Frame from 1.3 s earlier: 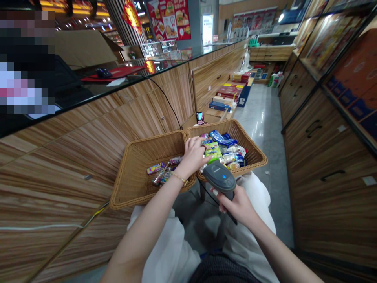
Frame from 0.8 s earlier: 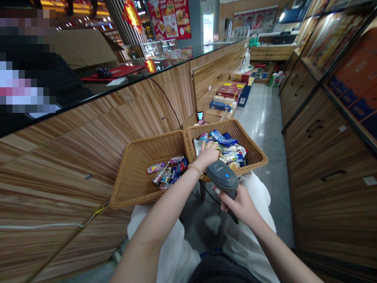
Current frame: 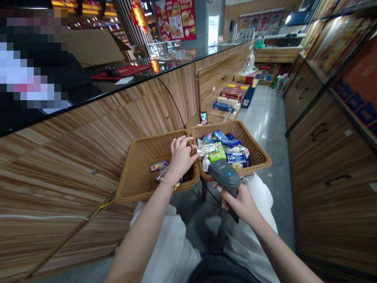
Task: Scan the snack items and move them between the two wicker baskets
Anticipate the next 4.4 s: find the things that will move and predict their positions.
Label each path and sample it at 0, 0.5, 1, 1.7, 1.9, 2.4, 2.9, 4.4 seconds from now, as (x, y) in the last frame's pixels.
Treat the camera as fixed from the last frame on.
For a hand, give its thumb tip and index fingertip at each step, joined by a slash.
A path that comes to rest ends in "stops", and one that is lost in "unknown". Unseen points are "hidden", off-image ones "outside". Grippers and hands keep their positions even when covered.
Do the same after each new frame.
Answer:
gray handheld barcode scanner: (224, 174) (221, 170) (218, 170) (217, 169) (217, 169) (217, 171) (220, 174) (231, 172)
white wrapped snack bar: (209, 149) (196, 152) (196, 153) (196, 154) (196, 154) (185, 147) hidden hidden
left hand: (199, 152)/(198, 149) (188, 157)/(186, 151) (187, 157)/(186, 151) (186, 158)/(186, 152) (186, 158)/(186, 152) (182, 153)/(178, 148) (194, 153)/(191, 145) (224, 146)/(223, 140)

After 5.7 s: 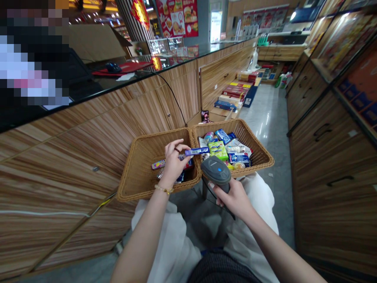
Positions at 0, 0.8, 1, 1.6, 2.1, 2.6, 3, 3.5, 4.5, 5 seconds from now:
gray handheld barcode scanner: (216, 171) (217, 171) (216, 172) (221, 174) (226, 173) (226, 172) (227, 171) (223, 172) stops
slim blue candy stick: (197, 151) (192, 146) (182, 144) (178, 150) (174, 154) stops
pink and blue snack pack: (209, 137) (209, 137) (209, 137) (209, 137) (209, 137) (211, 136) (213, 135) (199, 145) (195, 152) (187, 148)
left hand: (189, 155)/(189, 151) (186, 152)/(184, 147) (179, 149)/(175, 143) (189, 150)/(187, 144) (212, 140)/(209, 137) (210, 137)/(206, 135) (210, 138)/(208, 136) (194, 152)/(194, 147) (189, 159)/(188, 149) (184, 154)/(182, 147)
right hand: (212, 186)/(215, 190) (212, 186)/(218, 192) (212, 186)/(217, 193) (217, 189)/(219, 191) (221, 187)/(222, 189) (222, 187)/(222, 188) (222, 186)/(223, 188) (218, 188)/(219, 190) stops

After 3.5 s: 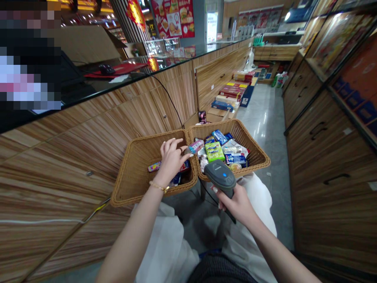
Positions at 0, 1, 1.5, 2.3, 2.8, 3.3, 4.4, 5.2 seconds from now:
gray handheld barcode scanner: (220, 175) (216, 174) (218, 175) (235, 172) (235, 171) (234, 172) (220, 174) (217, 176)
pink and blue snack pack: (195, 147) (191, 154) (183, 150) hidden hidden hidden hidden hidden
silver and brown candy roll: (204, 162) (204, 162) (204, 162) (204, 162) (204, 162) (206, 165) (191, 157) (191, 158)
left hand: (190, 154)/(190, 149) (185, 161)/(184, 151) (180, 156)/(178, 150) (199, 156)/(199, 148) (207, 160)/(205, 157) (207, 160)/(205, 158) (186, 161)/(184, 156) (186, 161)/(184, 156)
right hand: (214, 190)/(216, 193) (211, 190)/(216, 198) (212, 191)/(216, 196) (225, 183)/(229, 191) (225, 183)/(230, 189) (224, 182)/(229, 191) (214, 190)/(218, 196) (212, 190)/(215, 194)

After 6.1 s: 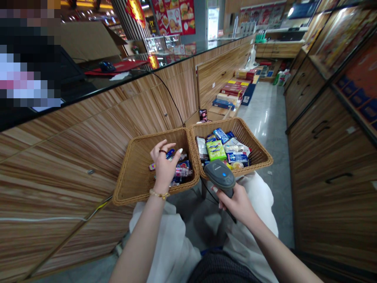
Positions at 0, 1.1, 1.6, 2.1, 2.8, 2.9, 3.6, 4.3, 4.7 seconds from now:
gray handheld barcode scanner: (220, 175) (229, 174) (226, 175) (228, 174) (225, 176) (225, 176) (218, 174) (213, 177) (213, 177)
lime green snack box: (216, 150) (219, 151) (218, 151) (218, 150) (205, 146) (205, 145) (196, 149) stops
left hand: (179, 150)/(175, 145) (220, 154)/(217, 143) (221, 150)/(217, 149) (222, 148)/(217, 143) (205, 138)/(197, 140) (204, 139)/(197, 139) (188, 154)/(185, 146) stops
right hand: (215, 190)/(219, 194) (223, 189)/(225, 192) (221, 190)/(221, 191) (222, 190)/(223, 191) (219, 191)/(221, 194) (219, 191)/(221, 193) (213, 191)/(216, 193) (209, 193)/(210, 194) (211, 194)/(209, 194)

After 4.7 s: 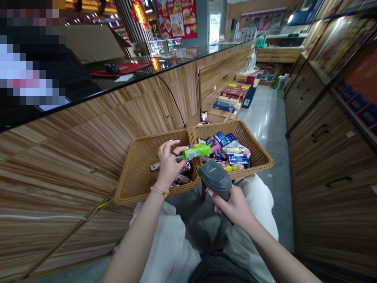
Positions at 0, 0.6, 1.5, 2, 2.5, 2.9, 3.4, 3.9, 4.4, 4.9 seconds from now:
gray handheld barcode scanner: (214, 178) (216, 178) (230, 178) (236, 177) (234, 176) (227, 174) (216, 174) (216, 175) (219, 175) (221, 178)
lime green snack box: (197, 151) (173, 153) (180, 164) (184, 169) stops
white and gold snack bar: (236, 150) (236, 150) (236, 150) (234, 148) (227, 144) (203, 148) (199, 152) (199, 152) (190, 148) (184, 157)
left hand: (188, 156)/(186, 150) (177, 149)/(169, 142) (217, 151)/(217, 141) (227, 152)/(226, 148) (220, 147)/(219, 144) (195, 151)/(195, 147) (189, 155)/(191, 150) (189, 156)/(190, 150) (181, 149)/(182, 145) (178, 147)/(177, 143)
right hand: (212, 195)/(210, 195) (212, 194)/(212, 195) (224, 193)/(225, 195) (228, 190)/(232, 194) (227, 189)/(231, 193) (222, 190)/(224, 194) (212, 190)/(217, 193) (213, 190)/(218, 195) (214, 190)/(219, 195) (217, 194)/(219, 197)

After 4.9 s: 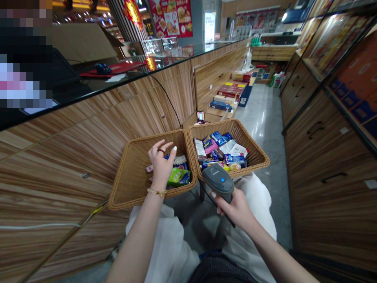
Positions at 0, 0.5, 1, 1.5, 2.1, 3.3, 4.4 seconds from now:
gray handheld barcode scanner: (218, 179) (227, 179) (234, 179) (233, 179) (228, 179) (215, 175) (218, 177)
blue, white and red gum box: (234, 160) (234, 160) (234, 160) (233, 155) (225, 150) (192, 152) (176, 158)
left hand: (174, 148)/(172, 144) (209, 156)/(209, 142) (228, 162)/(226, 153) (228, 160)/(223, 155) (216, 153)/(216, 150) (185, 157)/(184, 153) (178, 151)/(174, 146)
right hand: (214, 196)/(216, 199) (221, 194)/(224, 198) (226, 193)/(231, 199) (225, 194)/(229, 197) (223, 196)/(226, 199) (211, 191)/(216, 195) (213, 193)/(215, 196)

